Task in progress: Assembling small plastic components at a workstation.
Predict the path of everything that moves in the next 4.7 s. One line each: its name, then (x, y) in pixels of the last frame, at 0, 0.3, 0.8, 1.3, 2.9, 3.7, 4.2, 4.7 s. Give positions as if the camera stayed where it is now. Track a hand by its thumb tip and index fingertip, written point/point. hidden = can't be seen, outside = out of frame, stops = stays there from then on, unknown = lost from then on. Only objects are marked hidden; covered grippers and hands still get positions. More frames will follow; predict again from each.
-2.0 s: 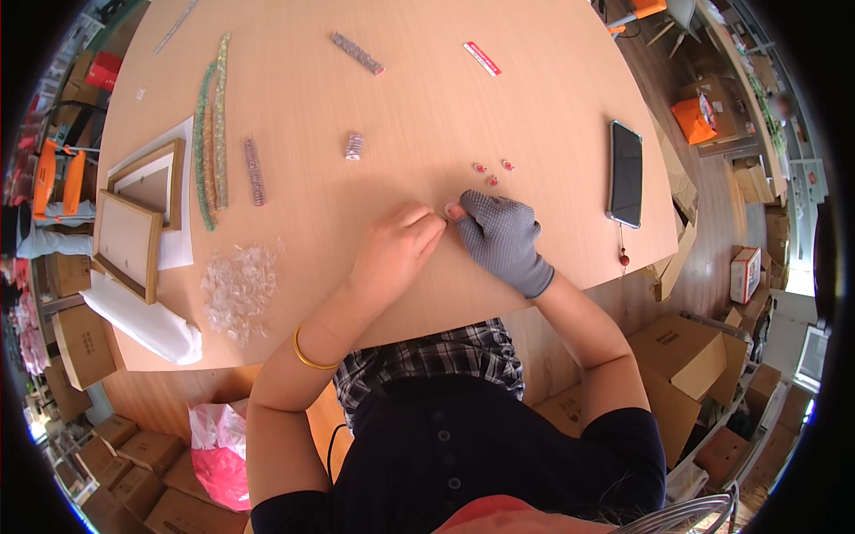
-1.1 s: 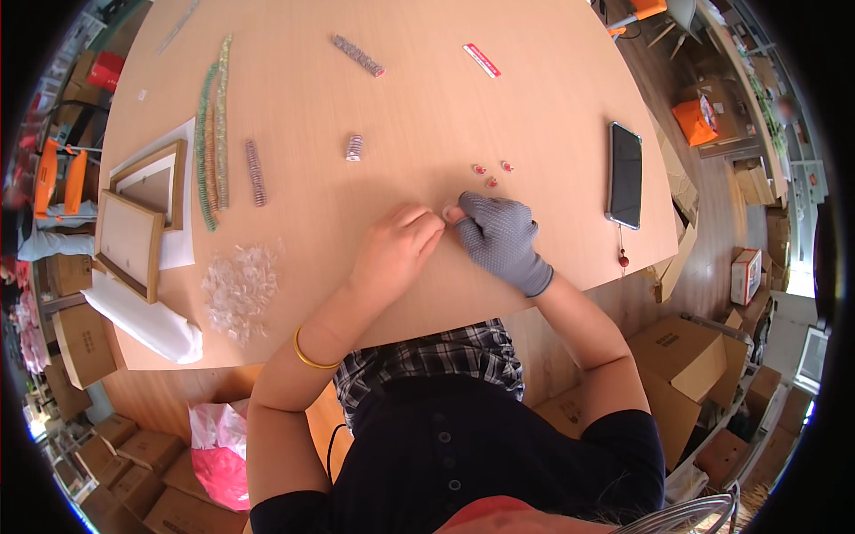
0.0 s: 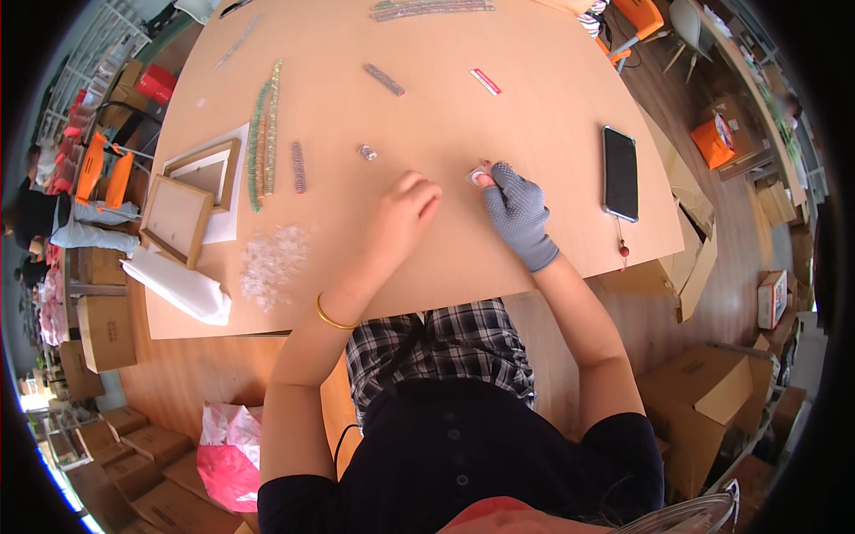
small white round tool: (478, 175) (469, 190) (456, 208) stops
left hand: (434, 200)/(434, 194) (440, 221)/(442, 215) (443, 226)/(441, 222) (445, 233)/(443, 227) stops
right hand: (483, 177)/(484, 175) (472, 190)/(476, 189) (457, 205)/(469, 212) (457, 210)/(471, 218) stops

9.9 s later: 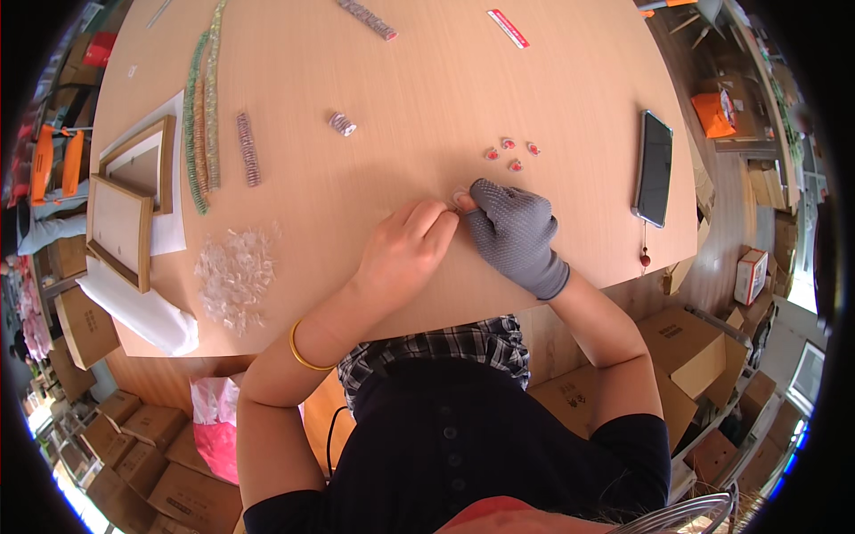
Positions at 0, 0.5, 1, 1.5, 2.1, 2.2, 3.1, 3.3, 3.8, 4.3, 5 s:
small white round tool: (461, 199) (461, 198) (464, 202) (461, 199) (460, 192) (464, 180) (498, 148) (499, 152) (496, 155) (496, 159) (489, 152)
short stack of plastic components: (342, 124) (342, 124) (342, 124) (342, 124) (342, 124) (342, 124) (387, 106) (387, 108) (388, 113) hidden hidden
left hand: (444, 228)/(447, 221) (434, 237)/(442, 217) (442, 227)/(445, 223) (443, 225)/(445, 222) (446, 207)/(440, 200) (439, 199)/(437, 191) (388, 106)/(386, 96) (390, 108)/(390, 99) (390, 112)/(389, 102) (399, 118)/(397, 109) (411, 62)/(399, 55)
right hand: (466, 204)/(473, 203) (466, 203)/(473, 202) (470, 202)/(477, 207) (465, 207)/(476, 209) (468, 193)/(470, 196) (475, 181)/(474, 184) (507, 150)/(504, 155) (508, 154)/(502, 155) (506, 155)/(496, 152) (505, 158)/(496, 156) (498, 156)/(496, 150)

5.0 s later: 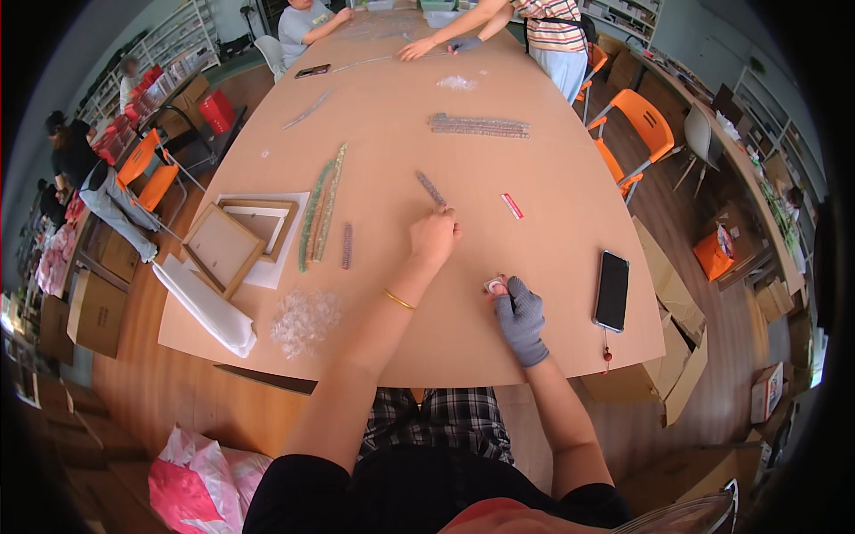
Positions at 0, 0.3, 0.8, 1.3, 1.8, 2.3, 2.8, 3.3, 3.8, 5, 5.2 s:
small white round tool: (493, 286) (484, 294) (487, 287) (490, 290) (486, 295) (475, 304) (472, 316) stops
left hand: (454, 227)/(447, 221) (438, 244)/(435, 238) (434, 238)/(433, 234) (448, 281)/(450, 274) (453, 322)/(453, 316) (451, 324)/(453, 314) (458, 329)/(454, 325) (460, 332)/(452, 332) stops
right hand: (498, 288)/(498, 285) (488, 296)/(491, 300) (490, 286)/(490, 289) (492, 289)/(491, 288) (488, 294)/(492, 299) (475, 303)/(482, 310) (472, 313)/(482, 323) (472, 318)/(479, 322) stops

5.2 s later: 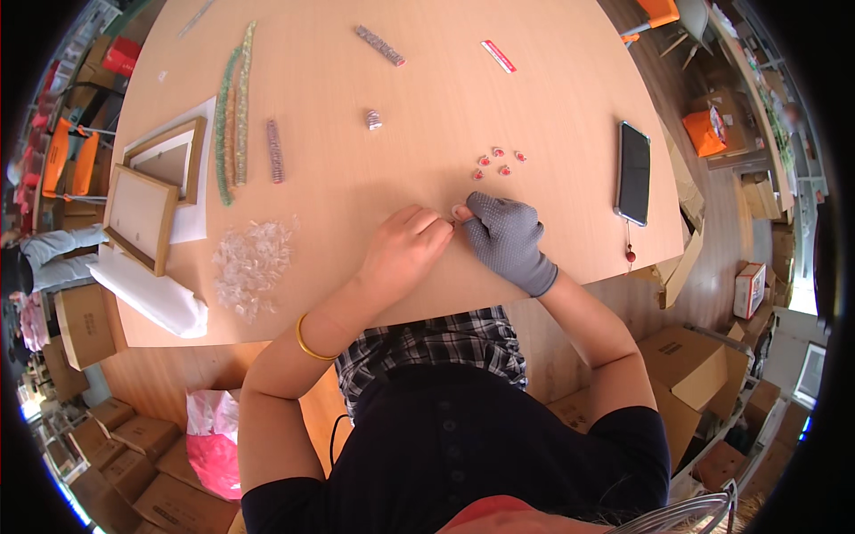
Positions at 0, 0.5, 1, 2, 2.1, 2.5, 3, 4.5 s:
small white round tool: (460, 211) (457, 209) (466, 211) (484, 186) (484, 184) (488, 192) (493, 180) (551, 147)
small red and clear component: (454, 222) (451, 219) (452, 216) (468, 195) stops
left hand: (445, 236)/(443, 232) (445, 235)/(441, 233) (447, 222)/(436, 219) (392, 116)/(377, 112) (400, 119)/(387, 113) (409, 120)/(407, 112) (419, 76)/(429, 71) (422, 60)/(375, 34)
right hand: (461, 211)/(472, 216) (459, 209)/(473, 217) (467, 204)/(475, 213) (489, 176)/(490, 185) (491, 176)/(490, 184) (488, 182)/(496, 195) (493, 173)/(501, 189) (548, 147)/(542, 152)

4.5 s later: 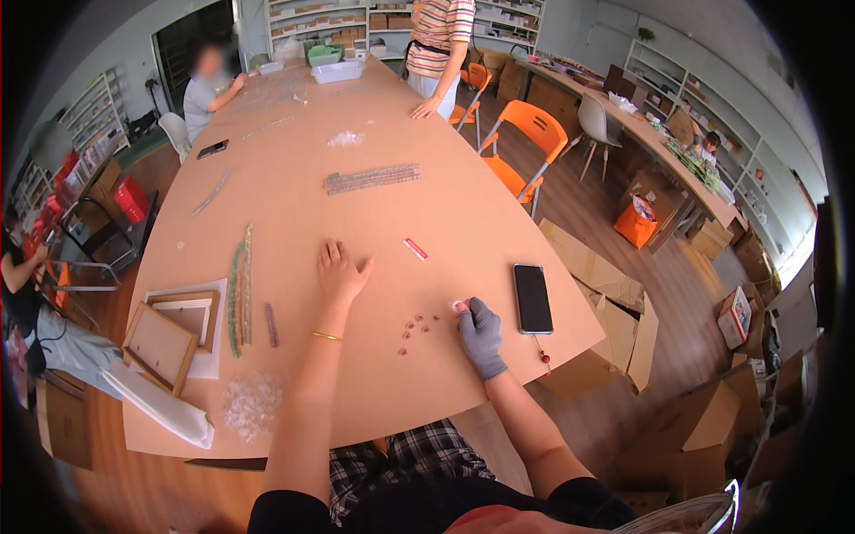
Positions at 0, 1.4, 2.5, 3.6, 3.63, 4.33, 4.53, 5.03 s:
small red and clear component: (402, 351) (402, 351) hidden (385, 326) (385, 327) (381, 329) (382, 331) (385, 340)
left hand: (370, 261)/(336, 243) (411, 361)/(405, 337) (404, 354)/(400, 350) (372, 331)/(368, 323) (372, 332)/(368, 324) (371, 337)/(368, 335) (372, 333)/(370, 329) (376, 341)/(371, 342)
right hand: (461, 306)/(459, 312) (465, 304)/(468, 297) (379, 288)/(374, 288) (382, 333)/(375, 331) (381, 333)/(375, 332) (390, 324)/(385, 324) (387, 330)/(384, 329) (385, 340)/(382, 338)

